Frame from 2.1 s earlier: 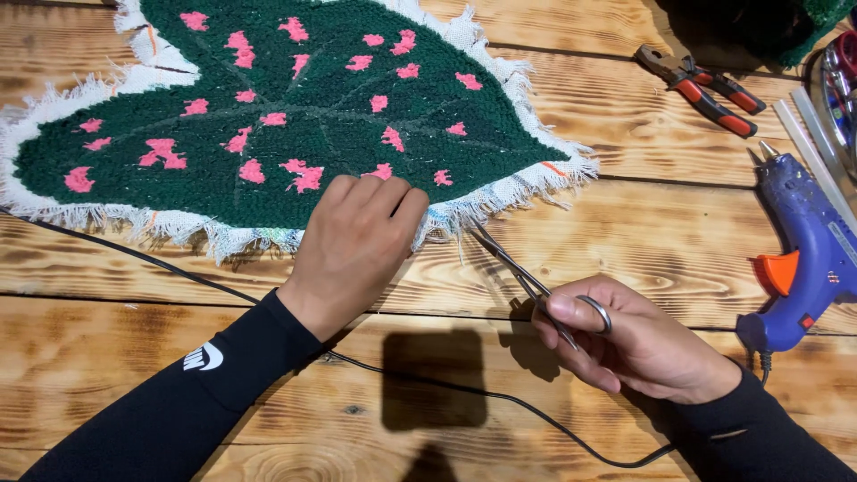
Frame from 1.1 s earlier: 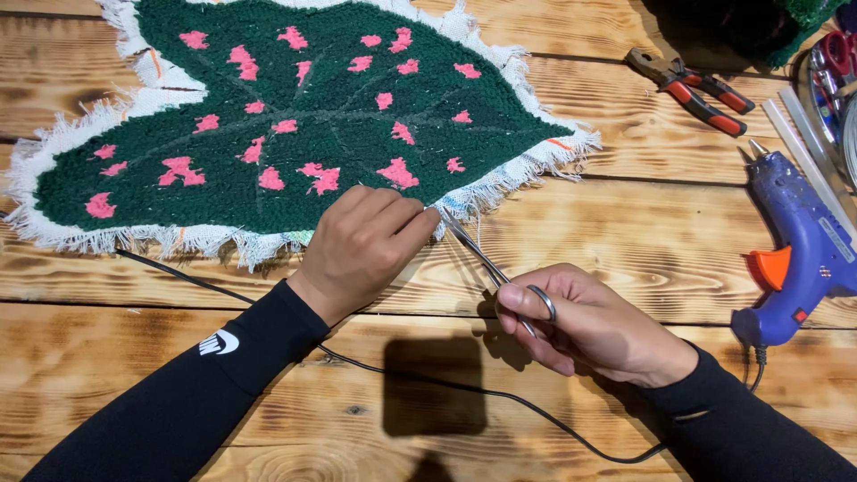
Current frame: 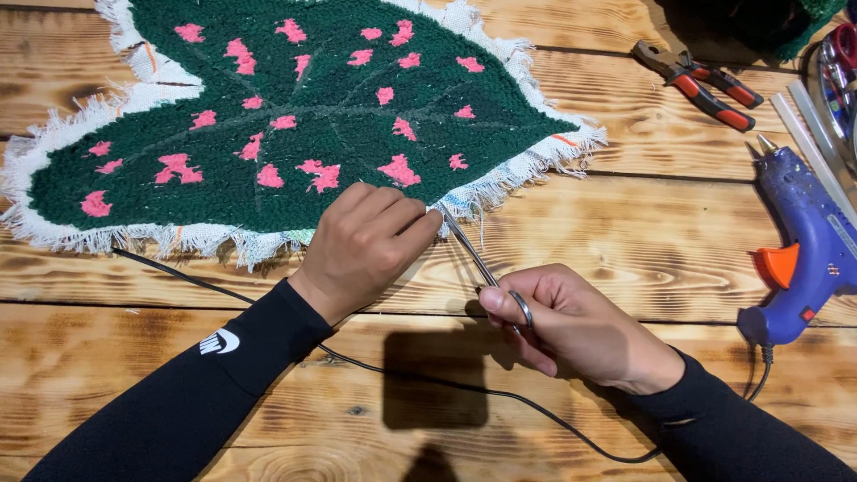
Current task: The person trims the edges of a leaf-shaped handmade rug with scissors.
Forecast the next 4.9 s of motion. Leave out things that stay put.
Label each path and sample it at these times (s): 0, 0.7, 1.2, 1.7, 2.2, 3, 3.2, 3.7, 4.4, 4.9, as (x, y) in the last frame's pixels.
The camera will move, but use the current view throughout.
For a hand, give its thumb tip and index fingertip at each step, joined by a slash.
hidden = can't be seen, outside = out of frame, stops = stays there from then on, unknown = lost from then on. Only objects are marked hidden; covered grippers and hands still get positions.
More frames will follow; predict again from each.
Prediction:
metal scissors: (487, 276) (488, 281) (484, 280) (489, 279) (489, 281) (513, 294) (521, 293) (493, 280) (483, 286) (476, 287)
green leaf-shaped rug with pink spots: (307, 111) (308, 112) (308, 111) (308, 111) (307, 112) (308, 117) (302, 118) (313, 116) (323, 115) (324, 116)
left hand: (427, 230)/(432, 217) (430, 230)/(432, 217) (430, 231)/(432, 217) (432, 231)/(432, 216) (431, 231)/(431, 215) (426, 218)/(420, 212) (431, 238)/(425, 204) (403, 226)/(415, 202) (417, 232)/(416, 222) (417, 231)/(415, 228)
right hand: (490, 294)/(508, 336) (490, 302)/(515, 344) (483, 304)/(512, 340) (489, 303)/(515, 340) (496, 305)/(516, 344) (529, 310)/(541, 355) (534, 312)/(546, 354) (506, 293)/(521, 338) (495, 302)/(518, 347) (478, 303)/(498, 347)

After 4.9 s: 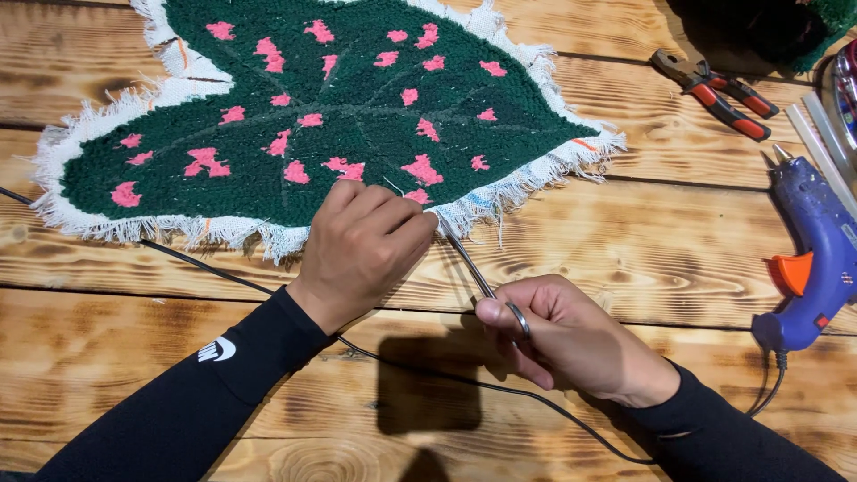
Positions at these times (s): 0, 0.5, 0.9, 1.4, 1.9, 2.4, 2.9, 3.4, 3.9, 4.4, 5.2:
metal scissors: (485, 287) (474, 291) (477, 287) (476, 289) (478, 285) (475, 280) (490, 278) (510, 265) (493, 272) (498, 274) (481, 278)
left hand: (426, 229)/(425, 226) (424, 232)/(425, 227) (425, 231)/(426, 227) (424, 231)/(424, 227) (425, 229)/(425, 228) (425, 231)/(423, 230) (409, 223)/(416, 208) (436, 206)/(428, 196) (440, 239)/(426, 229) (424, 244)/(427, 201) (428, 238)/(427, 219)
right hand: (487, 303)/(506, 348) (467, 321)/(481, 352) (472, 312)/(488, 351) (472, 316)/(488, 350) (474, 308)/(498, 347) (470, 310)/(492, 346) (495, 297)/(511, 339) (514, 286)/(526, 327) (498, 285)/(508, 327) (508, 291)/(515, 338) (482, 299)/(508, 337)

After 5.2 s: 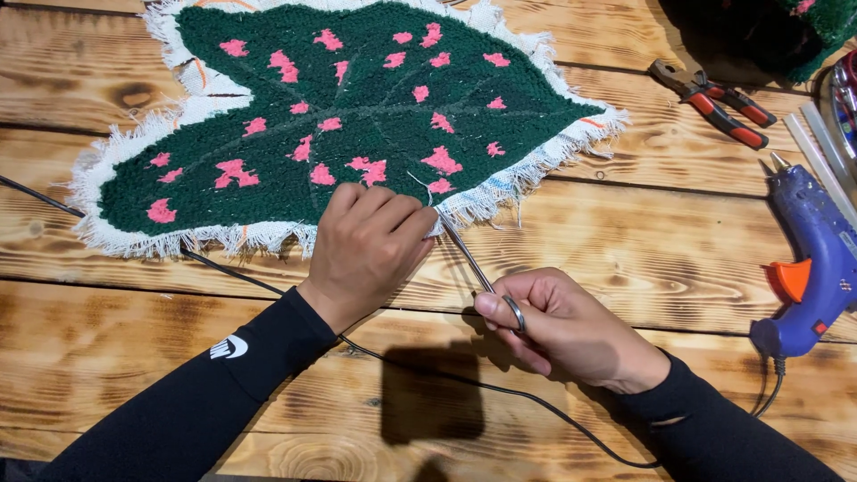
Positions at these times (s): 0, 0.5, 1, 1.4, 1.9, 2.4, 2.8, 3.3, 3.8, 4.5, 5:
metal scissors: (483, 278) (490, 281) (485, 279) (481, 277) (487, 278) (519, 290) (511, 280) (513, 274) (515, 278) (494, 286) (491, 287)
white thread scraps: (420, 183) (420, 183) (420, 183) (420, 183) (420, 183) (420, 183) (420, 183) (425, 187) (411, 217) (389, 265) hidden
left hand: (431, 239)/(430, 220) (431, 243)/(429, 219) (432, 242)/(429, 221) (431, 241)/(428, 220) (430, 244)/(428, 218) (427, 249)/(430, 193) (432, 245)/(428, 218) (415, 221)/(437, 179) (421, 243)/(418, 231) (391, 272)/(371, 251) (408, 250)/(418, 231)
right hand: (484, 298)/(510, 337) (494, 301)/(510, 340) (485, 295)/(506, 336) (479, 301)/(512, 339) (493, 291)/(513, 334) (534, 303)/(540, 350) (525, 295)/(535, 344) (525, 287)/(527, 338) (529, 289)/(528, 340) (504, 297)/(507, 345) (502, 301)/(510, 345)

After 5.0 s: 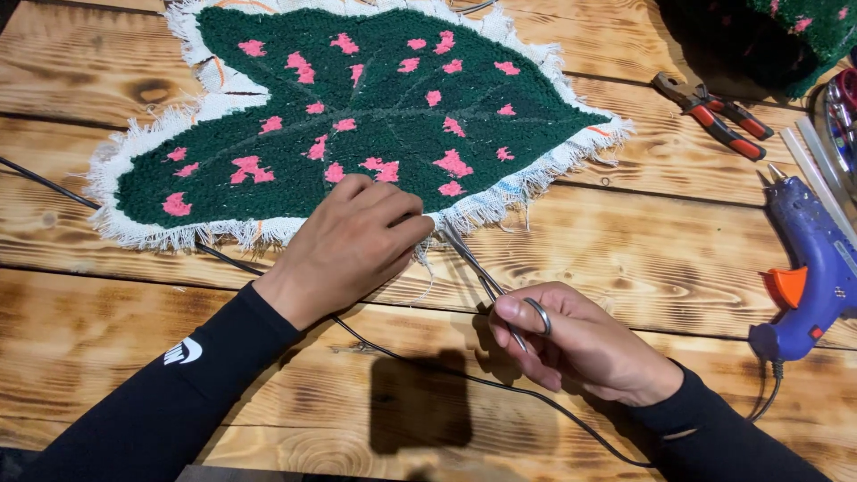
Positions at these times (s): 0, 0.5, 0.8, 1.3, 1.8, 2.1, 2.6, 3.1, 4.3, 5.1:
metal scissors: (495, 287) (478, 291) (478, 291) (465, 290) (461, 293) (457, 289) (457, 287) (476, 285) (504, 297) (512, 262)
left hand: (414, 247)/(424, 229) (415, 247)/(412, 239) (414, 244)/(416, 231) (418, 245)/(418, 232) (418, 242)/(410, 236) (417, 241)/(411, 236) (415, 242)/(410, 234) (412, 237)/(406, 229) (393, 283)/(391, 271) (412, 255)/(406, 250)
right hand: (507, 300)/(513, 345) (483, 308)/(492, 350) (483, 306)/(493, 349) (463, 312)/(478, 351) (458, 311)/(483, 355) (452, 309)/(477, 352) (453, 309)/(479, 348) (485, 295)/(492, 339) (520, 313)/(529, 357) (524, 290)/(573, 308)

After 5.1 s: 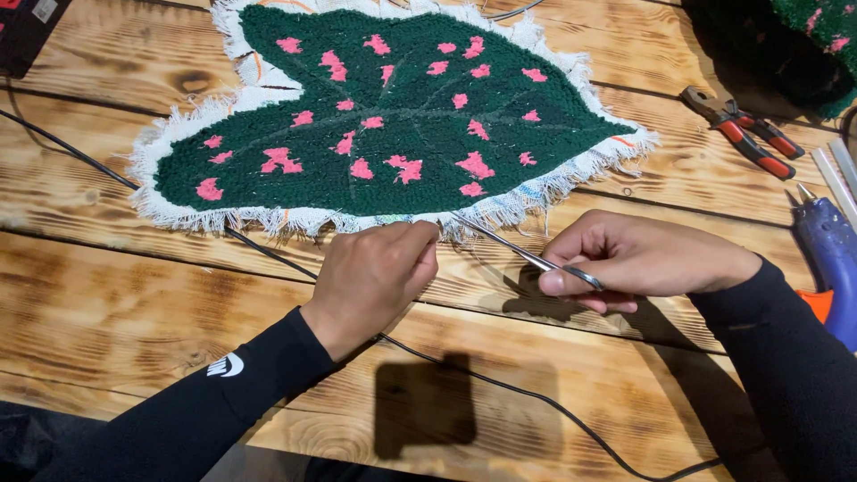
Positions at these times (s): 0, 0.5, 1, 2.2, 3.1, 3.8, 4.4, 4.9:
metal scissors: (533, 257) (512, 267) (510, 266) (517, 248) (529, 210) (506, 274) (500, 281) (484, 280)
white thread scraps: (412, 269) (407, 270) (410, 269) (363, 92) hidden hidden hidden hidden
left hand: (435, 248)/(429, 242) (422, 267)/(422, 261) (426, 265)/(426, 257) (347, 108)/(344, 106) (404, 148)/(414, 112) (427, 228)/(412, 228) (418, 240)/(427, 228) (422, 238)/(427, 225)
right hand: (544, 284)/(592, 304) (524, 296)/(575, 298) (526, 294)/(569, 299) (542, 271)/(574, 280) (545, 231)/(572, 257) (512, 297)/(528, 330) (510, 298)/(519, 339) (487, 305)/(509, 341)

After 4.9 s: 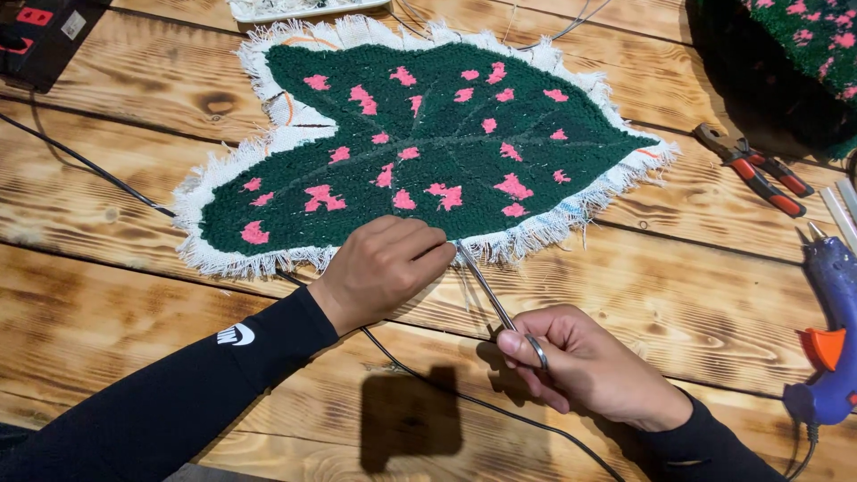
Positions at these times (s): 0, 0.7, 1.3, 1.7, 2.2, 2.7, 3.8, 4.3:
metal scissors: (502, 309) (505, 314) (520, 313) (513, 309) (503, 316) (498, 321) (493, 320) (489, 320)
left hand: (440, 262)/(447, 249) (444, 260)/(440, 253) (441, 252)/(437, 244) (433, 257)/(433, 248) (429, 265)/(431, 258) (432, 262)/(428, 258) (437, 266)/(421, 268) (439, 263)/(420, 266)
right hand: (504, 335)/(524, 375) (508, 333)/(529, 377) (523, 333)/(542, 376) (518, 333)/(529, 371) (507, 338)/(519, 380) (503, 338)/(518, 381) (498, 336)/(520, 383) (487, 340)/(508, 377)

